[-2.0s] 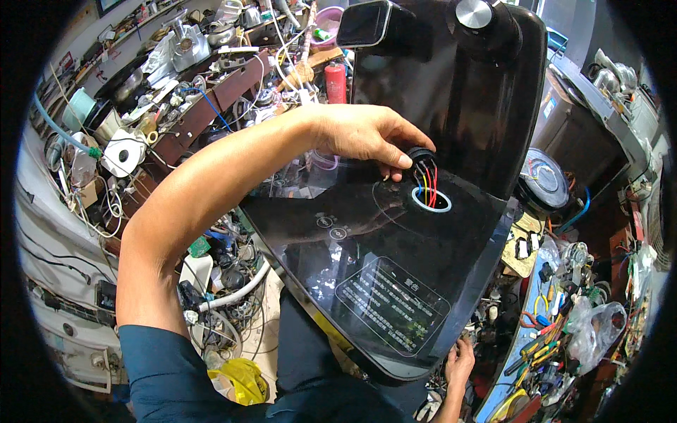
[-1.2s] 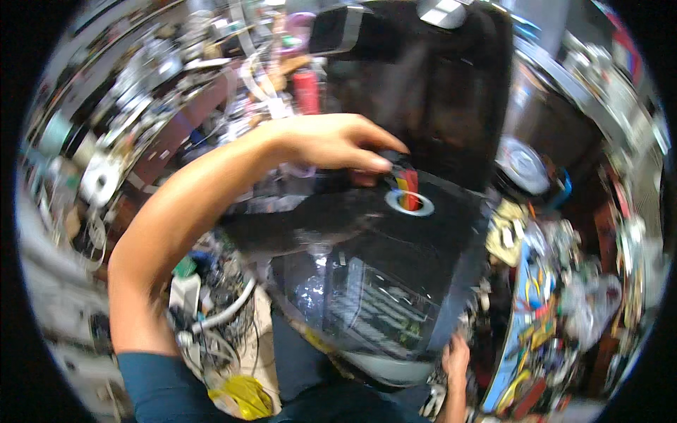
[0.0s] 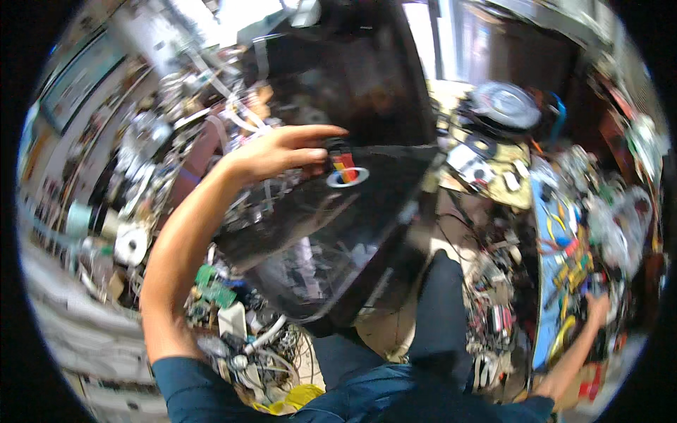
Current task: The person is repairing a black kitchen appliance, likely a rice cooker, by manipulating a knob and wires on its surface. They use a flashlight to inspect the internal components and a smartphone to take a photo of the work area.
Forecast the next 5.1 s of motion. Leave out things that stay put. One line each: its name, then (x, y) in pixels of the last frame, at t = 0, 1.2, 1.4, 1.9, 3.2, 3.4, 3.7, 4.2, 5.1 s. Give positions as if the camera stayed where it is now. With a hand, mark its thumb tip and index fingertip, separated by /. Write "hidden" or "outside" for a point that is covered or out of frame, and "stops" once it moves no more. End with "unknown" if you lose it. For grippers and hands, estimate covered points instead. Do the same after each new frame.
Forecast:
round black connector with colored wires: (337, 149) (323, 158) (330, 157) (335, 156) (335, 159) (333, 158) (335, 158) (331, 159) (328, 159)
gray headlamp flashlight with blue strap: (597, 284) (590, 276) (558, 251) (474, 162) (423, 160) (418, 161) (411, 166) (416, 163) (417, 167)
left hand: (324, 160)/(338, 136) (312, 161)/(323, 142) (317, 161)/(332, 143) (321, 159)/(338, 142) (318, 164)/(339, 138) (318, 166)/(338, 138) (324, 166)/(340, 141) (320, 167)/(338, 141) (325, 156)/(337, 148)
right hand: (586, 294)/(600, 292) (595, 278)/(606, 265) (572, 259)/(575, 230) (491, 199)/(508, 124) (458, 205)/(466, 85) (455, 207)/(459, 89) (455, 207)/(440, 100) (457, 206)/(446, 101) (454, 207)/(454, 107)

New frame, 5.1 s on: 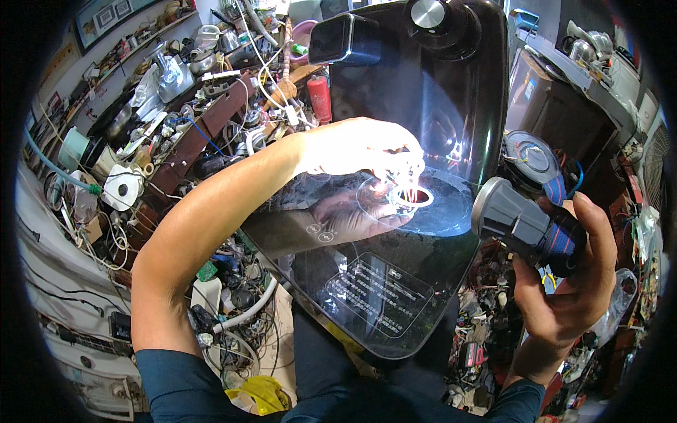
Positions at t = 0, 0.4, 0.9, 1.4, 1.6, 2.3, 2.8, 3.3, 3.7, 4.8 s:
gray headlamp flashlight with blue strap: (527, 222) (523, 221) (521, 215) (517, 212) (515, 212) (510, 235) (519, 235) (520, 221) (514, 217) (510, 226)
right hand: (532, 263)/(583, 191) (528, 266)/(581, 190) (535, 262)/(578, 181) (531, 258)/(577, 177) (531, 259)/(576, 176) (514, 260)/(561, 198) (525, 257)/(571, 195) (529, 241)/(569, 179) (525, 241)/(565, 174) (518, 249)/(558, 183)

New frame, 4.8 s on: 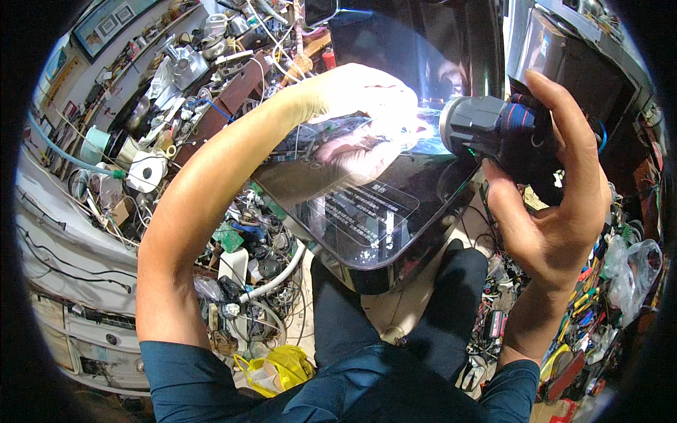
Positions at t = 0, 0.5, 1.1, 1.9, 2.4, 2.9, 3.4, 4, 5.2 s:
gray headlamp flashlight with blue strap: (497, 132) (487, 136) (487, 144) (489, 148) (490, 146) (497, 145) (498, 144) (495, 143) (502, 148)
right hand: (517, 166)/(537, 72) (505, 168)/(540, 68) (501, 179)/(537, 92) (502, 192)/(545, 101) (505, 188)/(547, 96) (510, 186)/(548, 96) (510, 186)/(552, 99) (507, 185)/(552, 100) (515, 193)/(556, 103)

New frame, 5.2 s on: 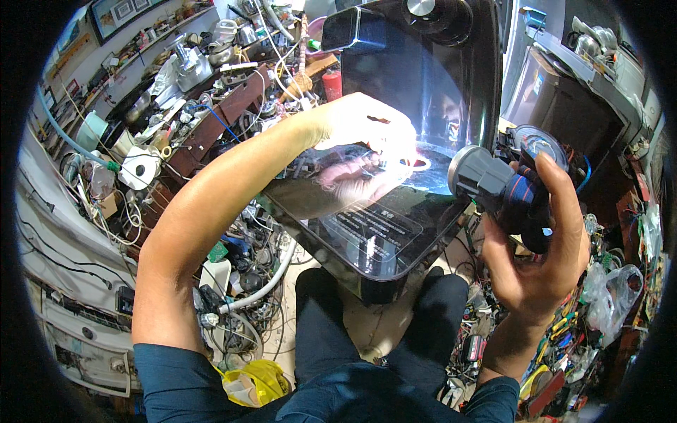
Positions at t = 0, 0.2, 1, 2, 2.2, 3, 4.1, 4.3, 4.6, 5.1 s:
gray headlamp flashlight with blue strap: (497, 185) (499, 186) (506, 186) (507, 184) (503, 184) (499, 183) (506, 185) (506, 186) (506, 186) (511, 191)
right hand: (504, 222)/(545, 153) (502, 223)/(544, 156) (503, 221)/(550, 156) (512, 223)/(555, 153) (511, 223)/(554, 151) (510, 222)/(553, 150) (515, 223)/(562, 155) (515, 224)/(561, 155) (515, 225)/(562, 155) (519, 229)/(565, 162)

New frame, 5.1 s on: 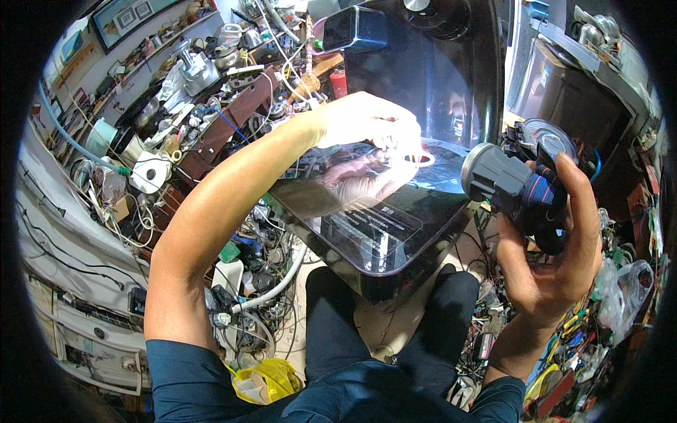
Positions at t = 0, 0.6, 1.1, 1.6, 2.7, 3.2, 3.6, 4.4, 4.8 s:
gray headlamp flashlight with blue strap: (512, 185) (534, 207) (582, 305) (572, 389) (578, 358) (578, 364) stops
smartphone in red-brown flip case: (555, 394) (555, 394) (555, 394) (555, 394) (520, 370) (518, 348) (499, 350) (492, 346) (491, 337)
left hand: (401, 130)/(412, 126) (398, 132)/(409, 123) (393, 365)/(436, 311) (508, 407)/(510, 398) (491, 381)/(487, 384) (482, 361)/(482, 366) (473, 375)/(482, 333) (471, 345)/(489, 344) (471, 339)/(486, 343)
right hand: (523, 224)/(567, 153) (531, 242)/(584, 179) (529, 315)/(582, 297) (554, 392)/(581, 394) (578, 357)/(583, 354) (525, 368)/(539, 340) (503, 366)/(514, 340) (527, 365)/(517, 337) (478, 374)/(512, 340)

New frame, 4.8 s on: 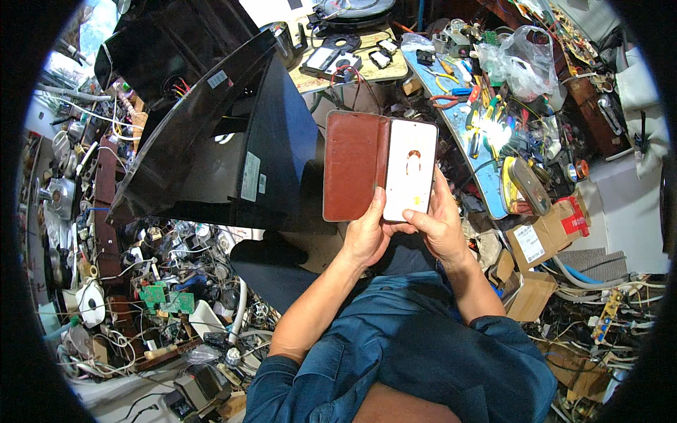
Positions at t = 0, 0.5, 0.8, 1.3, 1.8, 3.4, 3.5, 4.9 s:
smartphone in red-brown flip case: (385, 169) (383, 158) (381, 151) (377, 145) (372, 142) (358, 135) (365, 133) (54, 245)
left hand: (375, 188)/(400, 181) (376, 182)/(396, 175) (379, 180)/(397, 172) (374, 173)/(397, 168) (370, 169)/(391, 164) (357, 160)/(377, 151) (360, 161)/(381, 151) (90, 274)/(112, 218)
right hand: (410, 212)/(419, 159) (403, 202)/(420, 152) (403, 197)/(417, 148) (410, 188)/(418, 145) (402, 186)/(416, 143) (403, 208)/(413, 179) (422, 198)/(432, 169) (532, 136)/(542, 118)

